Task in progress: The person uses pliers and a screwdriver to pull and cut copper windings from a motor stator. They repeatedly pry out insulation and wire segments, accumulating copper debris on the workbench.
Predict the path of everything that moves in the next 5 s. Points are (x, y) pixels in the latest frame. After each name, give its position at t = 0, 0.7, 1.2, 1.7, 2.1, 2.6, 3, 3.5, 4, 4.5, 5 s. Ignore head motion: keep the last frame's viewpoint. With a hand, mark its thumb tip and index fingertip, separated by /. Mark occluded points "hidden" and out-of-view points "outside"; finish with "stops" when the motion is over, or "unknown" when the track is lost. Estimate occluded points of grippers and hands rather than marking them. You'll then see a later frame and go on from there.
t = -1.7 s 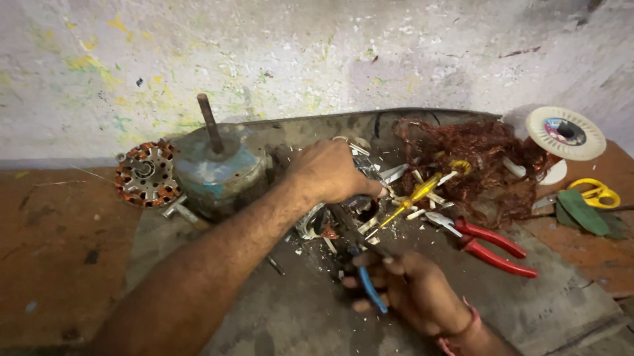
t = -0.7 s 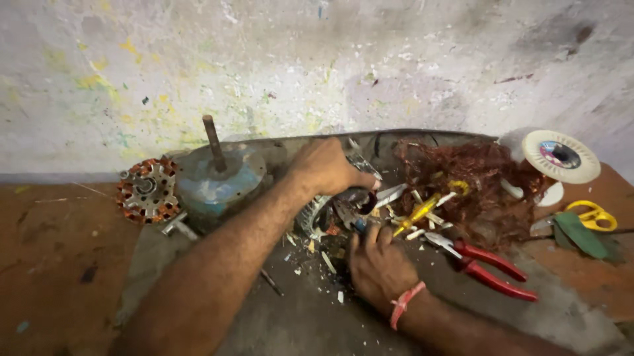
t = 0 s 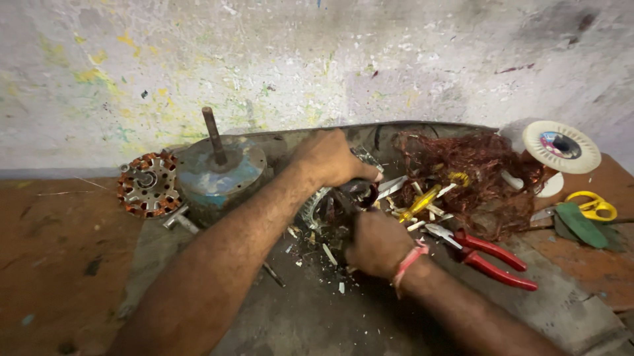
blue-handled pliers: (350, 210) (356, 217) (352, 224) (369, 237) (370, 232) (364, 237) (350, 234) (389, 259) (409, 255) (403, 261) (406, 265)
motor stator in finned metal housing: (342, 194) (343, 193) (339, 194) (340, 195) (338, 192) (338, 193) (339, 196) (339, 196) (340, 190) (345, 184) (339, 180)
left hand: (380, 181)/(341, 167) (379, 180)/(341, 167) (375, 182)/(339, 163) (372, 181)/(338, 167) (371, 179)/(334, 155) (367, 180)/(337, 171) (373, 182)/(337, 171) (377, 179)/(340, 160) (375, 179)/(342, 145) (360, 181)/(343, 142) (348, 159)/(327, 140)
right hand: (358, 246)/(370, 240) (368, 245)/(371, 230) (352, 250)/(359, 244) (395, 240)/(371, 248) (377, 259)/(382, 243) (360, 251)/(359, 250) (359, 250)/(341, 239) (411, 288)/(398, 274) (409, 280)/(414, 258) (408, 270)/(420, 264) (404, 279)/(417, 259)

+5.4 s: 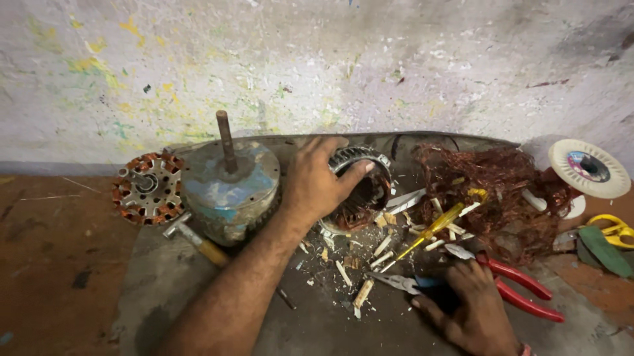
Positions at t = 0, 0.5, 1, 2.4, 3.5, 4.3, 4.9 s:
blue-handled pliers: (423, 285) (465, 284) (445, 246) (408, 217) (413, 227) (422, 236) (417, 227)
left hand: (369, 167)/(345, 144) (367, 169)/(348, 142) (367, 172)/(349, 143) (350, 183)/(349, 141) stops
right hand: (415, 298)/(436, 275) (444, 294)/(466, 271) (448, 286)/(442, 276) (412, 246)/(414, 226) (411, 257)/(413, 233) (426, 252)/(443, 230) (437, 247)/(426, 209)

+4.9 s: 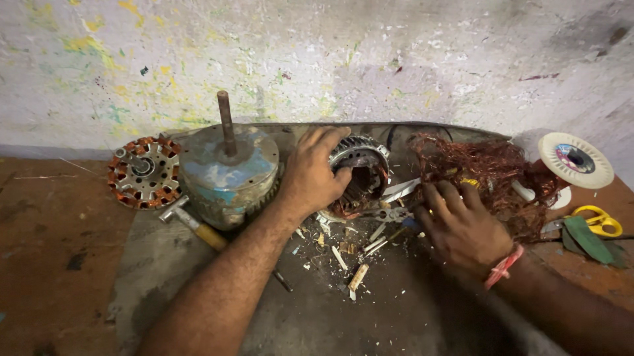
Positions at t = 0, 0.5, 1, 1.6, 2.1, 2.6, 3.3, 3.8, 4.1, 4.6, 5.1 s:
blue-handled pliers: (408, 217) (404, 217) (401, 217) (395, 217) (395, 221) (396, 231) (398, 232) (385, 222) (380, 224) (384, 228) (387, 232)
right hand: (427, 236)/(417, 199) (408, 230)/(410, 220) (413, 240)/(408, 216) (423, 243)/(412, 213) (411, 238)/(402, 213) (393, 238)/(402, 253) (394, 248)/(396, 233) (386, 241)/(409, 238) (381, 245)/(404, 241) (389, 231)/(393, 250) (396, 253)/(403, 248)

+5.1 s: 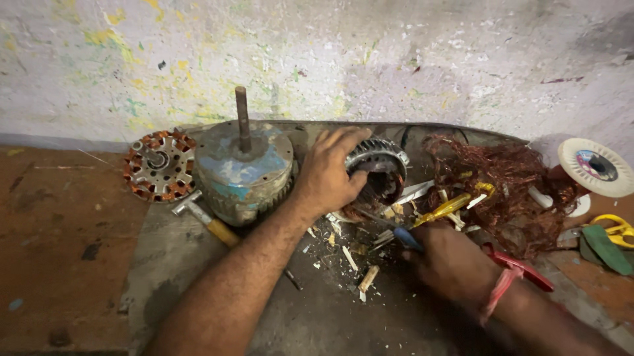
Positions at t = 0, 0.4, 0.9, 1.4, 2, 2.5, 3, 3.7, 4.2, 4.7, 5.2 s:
blue-handled pliers: (401, 234) (404, 234) (410, 237) (416, 241) (410, 244) (422, 239) (436, 243) (446, 260) (459, 263) (469, 268) (477, 273)
left hand: (365, 173)/(369, 130) (364, 173)/(369, 131) (364, 173)/(369, 130) (364, 173)/(369, 130) (365, 172)/(368, 129) (363, 177)/(376, 134) (363, 180)/(379, 139) (374, 188)/(379, 137) (368, 195)/(379, 136) (368, 197)/(387, 139) (377, 223)/(382, 140)
right hand: (410, 256)/(417, 252) (410, 245)/(417, 227) (418, 258)/(413, 237) (432, 262)/(436, 235) (440, 281)/(432, 241) (432, 264)/(434, 239) (441, 265)/(439, 242) (445, 277)/(462, 258) (447, 276)/(464, 260) (449, 277)/(457, 258) (447, 278)/(458, 258)

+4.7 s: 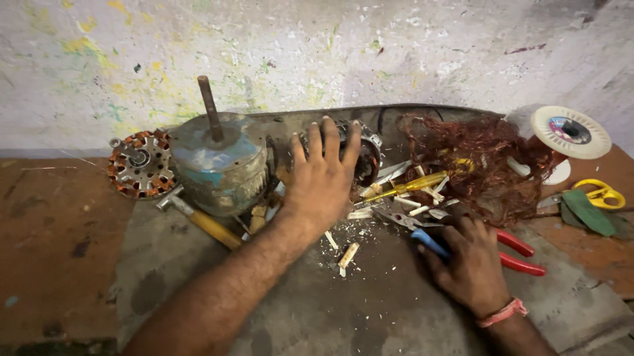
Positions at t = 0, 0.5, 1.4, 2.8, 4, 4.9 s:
blue-handled pliers: (421, 230) (426, 234) (398, 231) stops
motor stator in finned metal housing: (347, 161) (348, 160) (343, 162) (335, 154) (329, 148) (326, 143)
yellow screwdriver: (403, 188) (403, 188) (403, 188) (396, 212) (388, 205) (390, 188)
left hand: (340, 178)/(352, 119) (351, 203)/(348, 120) (344, 159)/(341, 118) (327, 146)/(325, 107) (318, 136)/(310, 105) (310, 125)/(311, 100)
right hand: (424, 250)/(431, 231) (422, 251)/(432, 231) (430, 221)/(438, 202) (426, 250)/(411, 208) (404, 225)/(398, 208) (399, 202)/(388, 182)

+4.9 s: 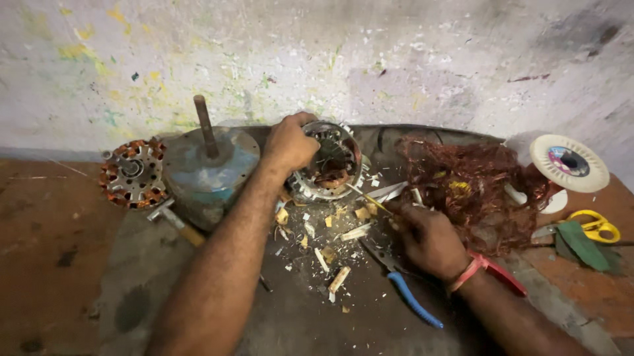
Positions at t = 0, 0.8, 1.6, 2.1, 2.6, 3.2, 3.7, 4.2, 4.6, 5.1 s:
motor stator in finned metal housing: (325, 161) (335, 171) (336, 176) (338, 175) (342, 174) (338, 175) (339, 171) (339, 175) (343, 174) (353, 183)
yellow screwdriver: (386, 210) (367, 215) (383, 250) (367, 236) (399, 246) (440, 259) (426, 251) stops
left hand: (309, 143)/(312, 118) (324, 164)/(320, 119) (327, 169)/(322, 130) (329, 175)/(326, 134) (333, 172)/(332, 133) (330, 168)/(324, 129) (331, 168)/(325, 131) (342, 168)/(326, 137) (343, 171)/(329, 138) (361, 195)/(354, 151)
right hand: (395, 225)/(385, 204) (389, 245)/(373, 203) (406, 280)/(391, 242) (381, 272)/(377, 243) (373, 214)/(374, 215) (429, 265)/(439, 256) (341, 229)/(334, 196) (335, 233)/(333, 201) (335, 245)/(337, 224) (341, 253)/(342, 232)

